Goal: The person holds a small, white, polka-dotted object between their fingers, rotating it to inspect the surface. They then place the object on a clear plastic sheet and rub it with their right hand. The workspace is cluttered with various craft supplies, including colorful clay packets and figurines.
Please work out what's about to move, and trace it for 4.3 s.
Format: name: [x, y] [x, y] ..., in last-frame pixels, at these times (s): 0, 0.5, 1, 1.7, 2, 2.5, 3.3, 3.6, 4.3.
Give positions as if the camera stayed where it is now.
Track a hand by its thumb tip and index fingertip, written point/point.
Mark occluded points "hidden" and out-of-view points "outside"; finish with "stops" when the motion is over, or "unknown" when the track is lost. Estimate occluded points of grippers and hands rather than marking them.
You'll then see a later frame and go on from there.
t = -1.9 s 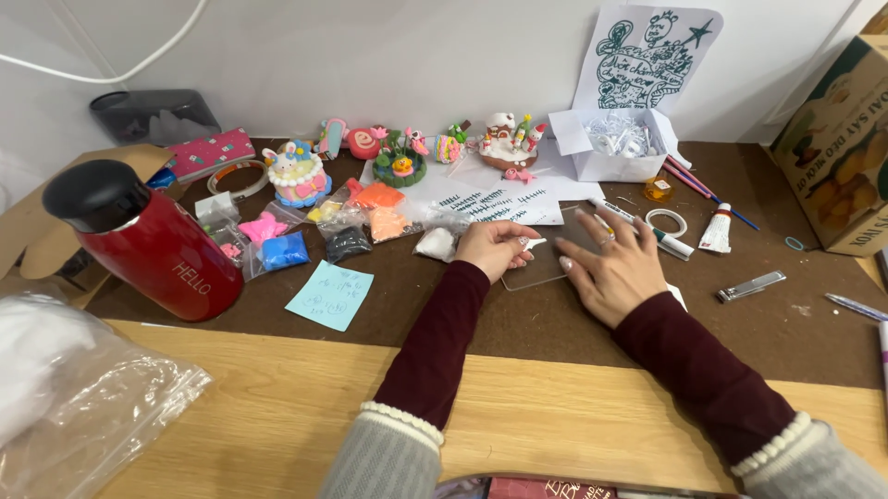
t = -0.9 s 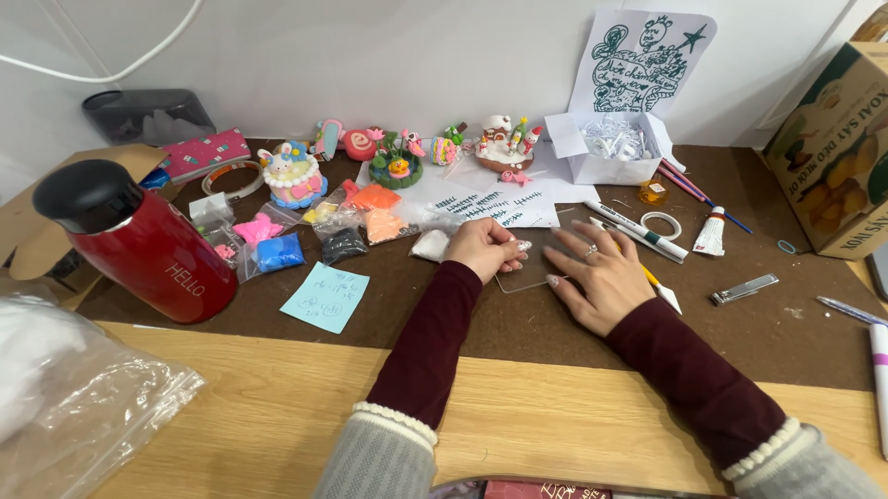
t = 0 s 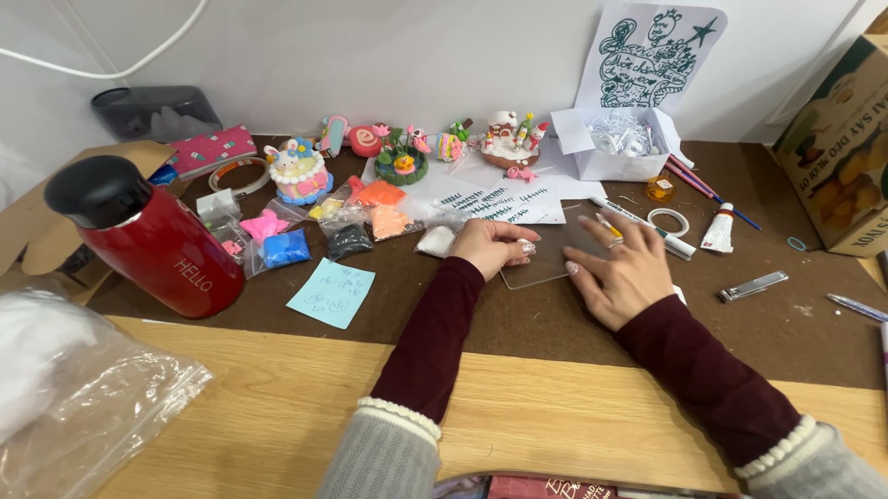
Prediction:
white marker with green band: [648, 230] [648, 230] [638, 219] [578, 243] [571, 243] [562, 245] [632, 224] [658, 237] [658, 237]
left hand: [529, 247]/[534, 236] [526, 242]/[531, 235] [535, 231]/[535, 249] [517, 232]/[525, 226] [518, 238]/[525, 234] [520, 241]/[526, 239] [521, 243]/[529, 247] [510, 246]/[530, 249] [512, 248]/[532, 251]
right hand: [573, 268]/[568, 254] [623, 233]/[620, 228] [658, 222]/[650, 212] [599, 263]/[588, 247] [596, 266]/[583, 249] [599, 272]/[578, 248] [671, 244]/[654, 223] [699, 184]/[689, 170] [683, 184]/[669, 171]

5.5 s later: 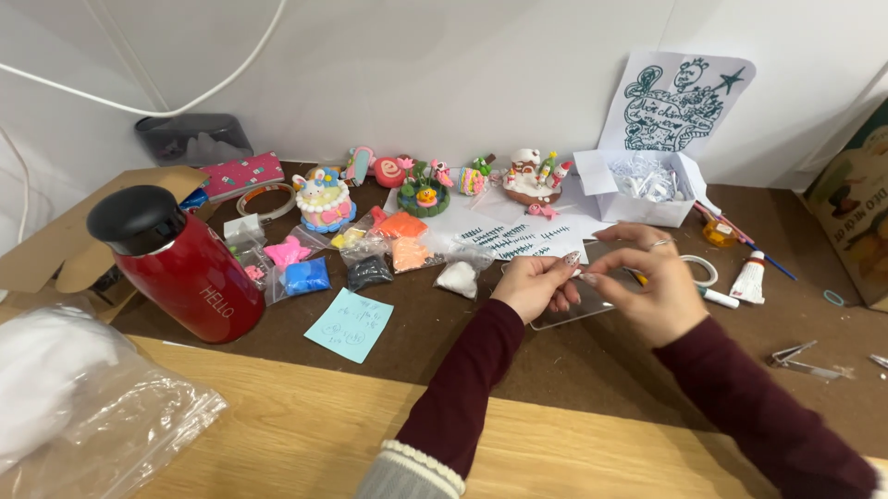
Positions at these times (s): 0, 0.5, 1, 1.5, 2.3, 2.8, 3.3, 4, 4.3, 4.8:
small white clay piece: [579, 270] [581, 276] [579, 278] [598, 264] [602, 276] [596, 282] [591, 281] [594, 275] [593, 272] [607, 283]
left hand: [573, 263]/[581, 279] [582, 266]/[583, 286] [578, 273]/[577, 286] [578, 262]/[583, 280] [608, 268]/[608, 293] [597, 278]/[598, 290] [589, 277]/[590, 282] [589, 269]/[577, 273] [593, 265]/[594, 276] [607, 280]/[606, 291]
right hand: [592, 280]/[593, 275] [580, 282]/[574, 273] [582, 286]/[585, 272] [603, 264]/[606, 265] [601, 281]/[603, 279] [594, 287]/[595, 276] [595, 287]/[606, 286] [592, 283]/[589, 270] [593, 283]/[597, 258] [602, 287]/[607, 290]

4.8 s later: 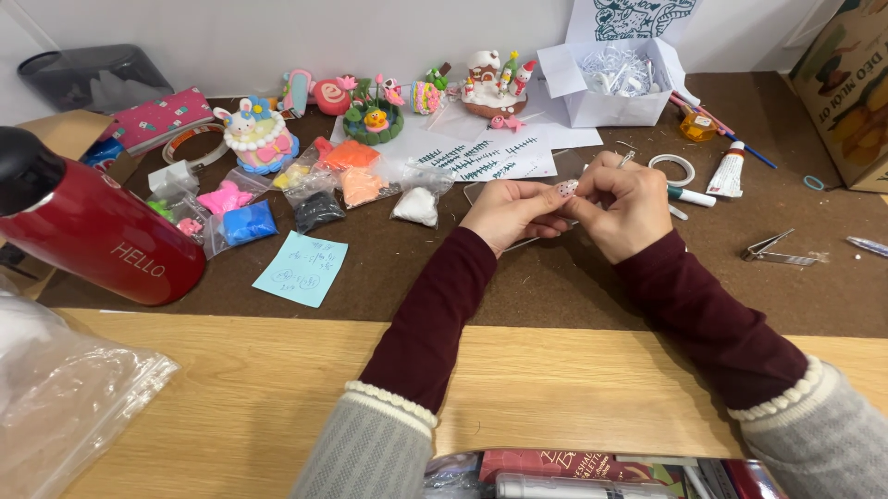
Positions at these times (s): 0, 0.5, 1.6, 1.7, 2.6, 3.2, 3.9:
small white clay piece: [570, 193] [563, 192] [551, 184] [551, 182] [556, 199] [550, 187] [553, 189]
left hand: [569, 190]/[571, 202] [562, 193]/[562, 197] [550, 187]/[555, 196] [546, 178]/[551, 196] [557, 194]/[548, 206] [539, 189]/[543, 191] [548, 192]/[550, 198]
right hand: [565, 197]/[570, 200] [554, 196]/[562, 177] [556, 178]/[540, 162] [542, 194]/[528, 178] [559, 202]/[553, 198] [561, 192]/[560, 183] [551, 195]/[549, 180]

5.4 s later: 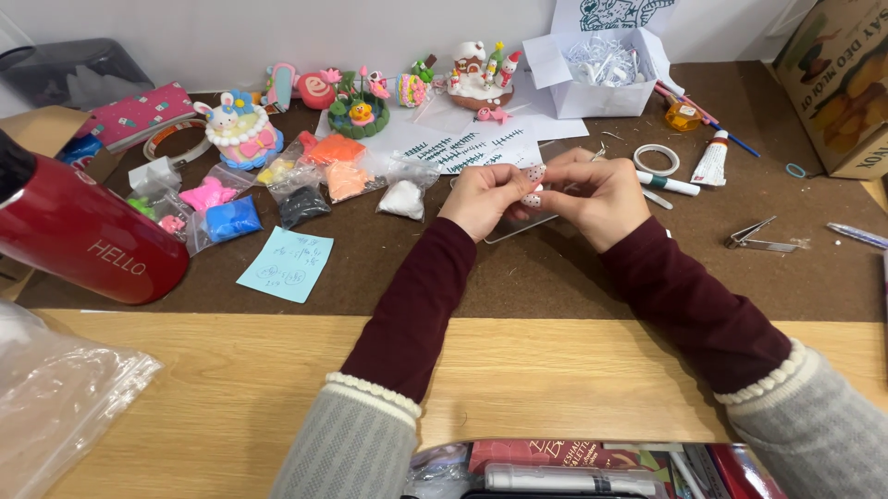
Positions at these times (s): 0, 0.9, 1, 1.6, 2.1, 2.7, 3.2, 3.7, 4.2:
small white clay piece: [537, 183] [539, 164] [541, 167] [548, 180] hidden hidden hidden hidden hidden
left hand: [538, 178]/[537, 192] [538, 157]/[543, 182] [539, 160]/[545, 190] [550, 169]/[539, 194] [489, 184]/[481, 185] [484, 204]/[483, 193] stops
right hand: [531, 199]/[532, 178] [535, 184]/[525, 162] [542, 177]/[539, 164] [539, 182]/[523, 178] [529, 208]/[518, 198] [503, 236]/[500, 212] [521, 212]/[523, 193] [493, 228]/[501, 195] [513, 226]/[508, 204]

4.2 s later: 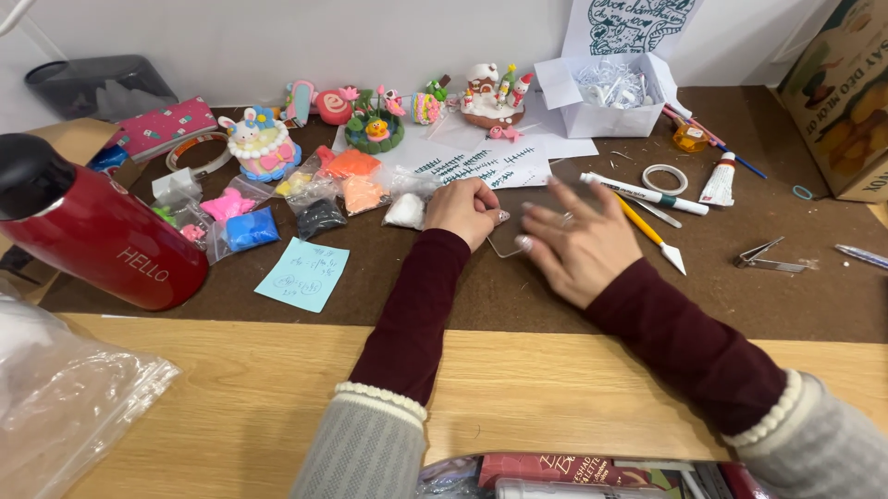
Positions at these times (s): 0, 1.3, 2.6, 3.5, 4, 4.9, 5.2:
right hand: [525, 241]/[520, 220] [518, 230]/[525, 208] [530, 217]/[534, 202] [522, 220]/[526, 198] [513, 240]/[511, 221] stops

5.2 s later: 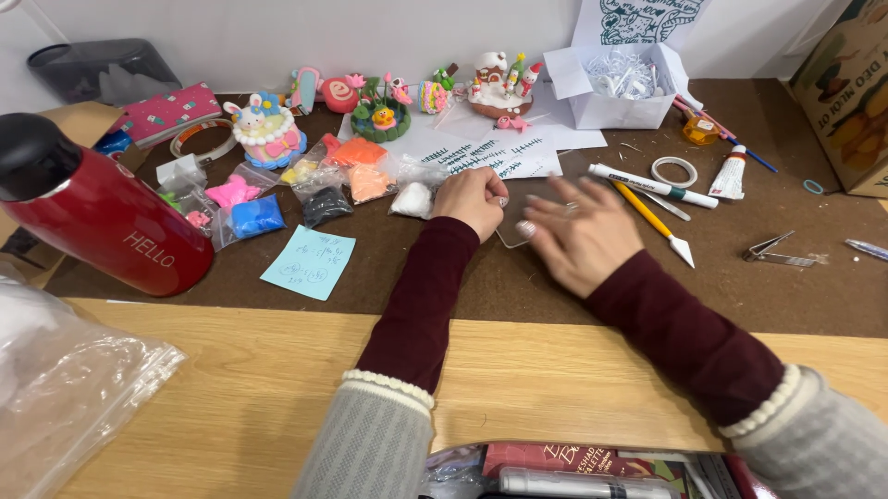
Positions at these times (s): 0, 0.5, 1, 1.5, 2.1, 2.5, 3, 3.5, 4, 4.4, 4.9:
right hand: [527, 229]/[523, 214] [537, 208]/[539, 192] [509, 232]/[510, 207] [535, 220]/[536, 206] [533, 224]/[531, 211] [516, 230]/[512, 212] [542, 213]/[544, 205] [527, 212]/[528, 193] [526, 229]/[528, 215] [517, 220]/[518, 203] [538, 219]/[539, 209]

